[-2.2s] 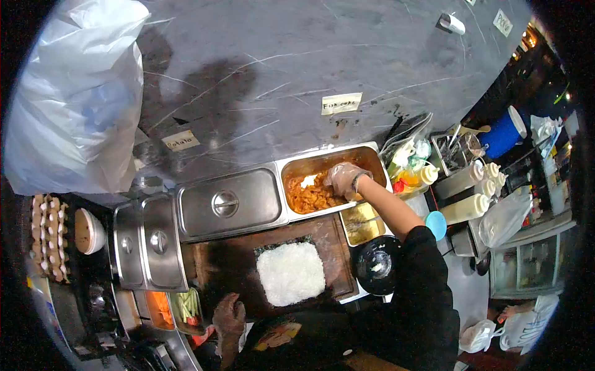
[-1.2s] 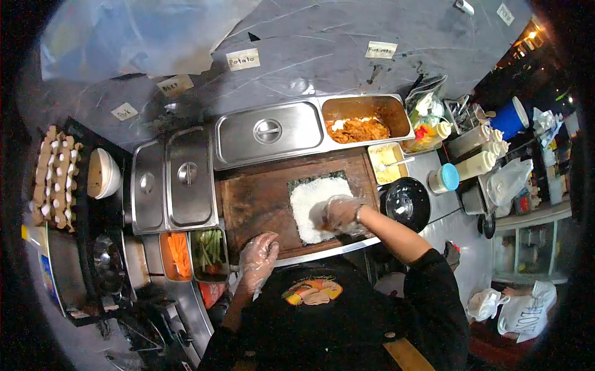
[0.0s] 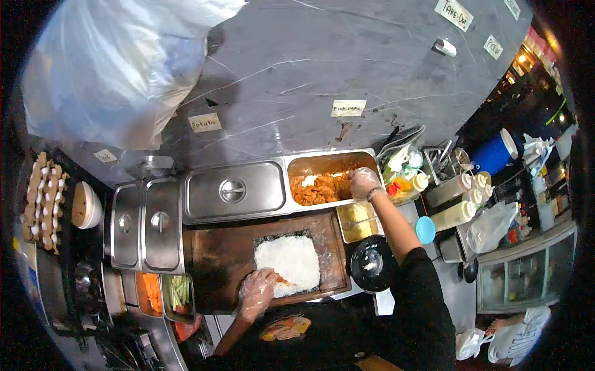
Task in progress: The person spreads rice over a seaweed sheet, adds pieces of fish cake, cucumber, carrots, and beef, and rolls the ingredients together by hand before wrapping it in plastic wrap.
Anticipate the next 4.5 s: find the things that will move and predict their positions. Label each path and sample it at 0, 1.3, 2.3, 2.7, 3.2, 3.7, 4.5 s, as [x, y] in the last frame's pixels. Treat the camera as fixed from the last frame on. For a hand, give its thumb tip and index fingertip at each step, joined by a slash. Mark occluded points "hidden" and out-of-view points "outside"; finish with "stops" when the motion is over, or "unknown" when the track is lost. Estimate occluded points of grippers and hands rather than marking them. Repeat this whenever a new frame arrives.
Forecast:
fish cake piece: hidden hidden [311, 255] [285, 273] [283, 272] [292, 271] [288, 272]
left hand: [274, 280]/[274, 276] [268, 283]/[264, 274] [270, 280]/[268, 271] [274, 283]/[268, 275] [276, 281]/[269, 275] [290, 279]/[289, 272] [255, 253]/[254, 246]
right hand: [351, 184]/[351, 177] [351, 185]/[354, 182] [313, 259]/[314, 254] [297, 282]/[291, 274] [294, 272]/[292, 265] [351, 187]/[347, 176] [346, 186]/[345, 180]

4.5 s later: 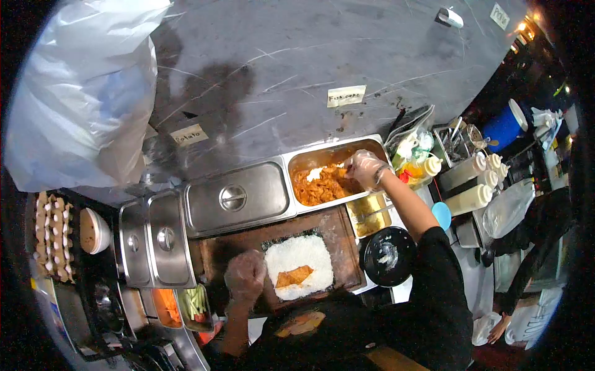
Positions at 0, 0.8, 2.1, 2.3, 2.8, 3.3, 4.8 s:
steel pan lid: [235, 198] [240, 196] [341, 170] stops
fish cake piece: [342, 172] [318, 278] [314, 273] [318, 271] [314, 274] [308, 277] [320, 275]
left hand: [262, 262]/[260, 254] [234, 201]/[231, 193] [336, 169]/[336, 161] [344, 177]/[340, 163] [304, 282]/[301, 269] [313, 291]/[310, 277] [288, 330]/[287, 321]
right hand: [354, 178]/[352, 171] [324, 277]/[320, 271] [325, 279]/[322, 264] [329, 279]/[327, 264] [323, 276]/[319, 266] [321, 280]/[325, 274] [330, 323]/[334, 317]

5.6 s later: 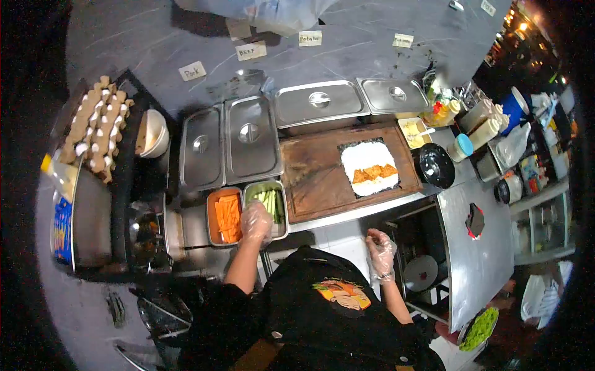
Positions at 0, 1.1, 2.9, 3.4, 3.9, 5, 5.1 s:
bunch of cucumber sticks: hidden hidden hidden [375, 194] [419, 195] [391, 170] [389, 170]
single cucumber stick: hidden hidden hidden hidden [418, 205] [409, 184] [407, 182]
left hand: [266, 210]/[258, 208] [289, 193]/[282, 189] unknown

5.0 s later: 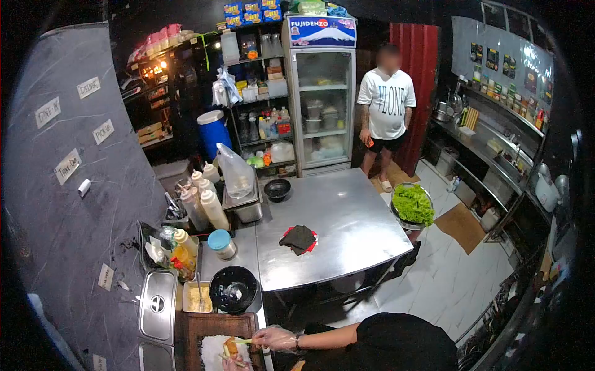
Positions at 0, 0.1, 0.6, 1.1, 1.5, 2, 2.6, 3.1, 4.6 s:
bunch of cucumber sticks: [228, 356] [227, 359] hidden hidden hidden hidden hidden hidden [211, 365]
single cucumber stick: [244, 341] [242, 343] [237, 338] [252, 329] [253, 329] [250, 333] [250, 335] [251, 335] [222, 337]
left hand: [239, 358]/[230, 351] [228, 360]/[227, 350] [223, 354]/[223, 345] [231, 343]/[229, 335] [236, 343]/[229, 333] [246, 344]/[234, 335] [244, 346]/[232, 337] [241, 348]/[228, 338] [209, 370]/[206, 367]
right hand: [253, 338]/[256, 342] [250, 339]/[252, 341] [246, 334]/[250, 338] [264, 326]/[267, 332] [264, 324]/[266, 330] [261, 328]/[265, 333] [261, 330]/[263, 334] [261, 330]/[262, 334] [221, 327]/[224, 328]

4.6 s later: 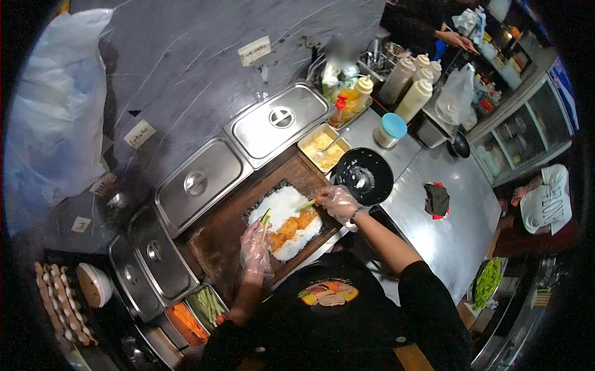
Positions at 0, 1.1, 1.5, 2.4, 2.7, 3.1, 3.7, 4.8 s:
bunch of cucumber sticks: [266, 218] [284, 218] [288, 216] [291, 212] [294, 212] [285, 219] stops
single cucumber stick: [307, 204] [299, 209] [316, 216] [324, 220] [329, 223] [307, 245] hidden hidden
left hand: [260, 223]/[259, 215] [274, 223]/[272, 213] [274, 224]/[274, 221] [288, 213]/[289, 206] [289, 214]/[290, 208] [296, 248]/[296, 238] [207, 308]/[202, 305] [247, 260]/[241, 253]
right hand: [318, 196]/[317, 199] [311, 204]/[310, 203] [328, 212]/[328, 210] [338, 216]/[339, 215] [341, 220]/[342, 218] [315, 241]/[316, 239] [266, 264]/[262, 258] [298, 265]/[298, 259]

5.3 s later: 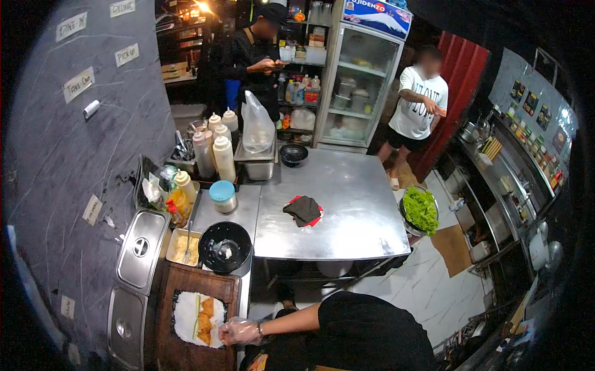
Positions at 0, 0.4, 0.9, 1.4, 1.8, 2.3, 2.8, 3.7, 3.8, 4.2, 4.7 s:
bunch of carrot sticks: hidden hidden [191, 340] [212, 328] [184, 327] [195, 315] [187, 320] [193, 323] [193, 323] [192, 315] [190, 328]

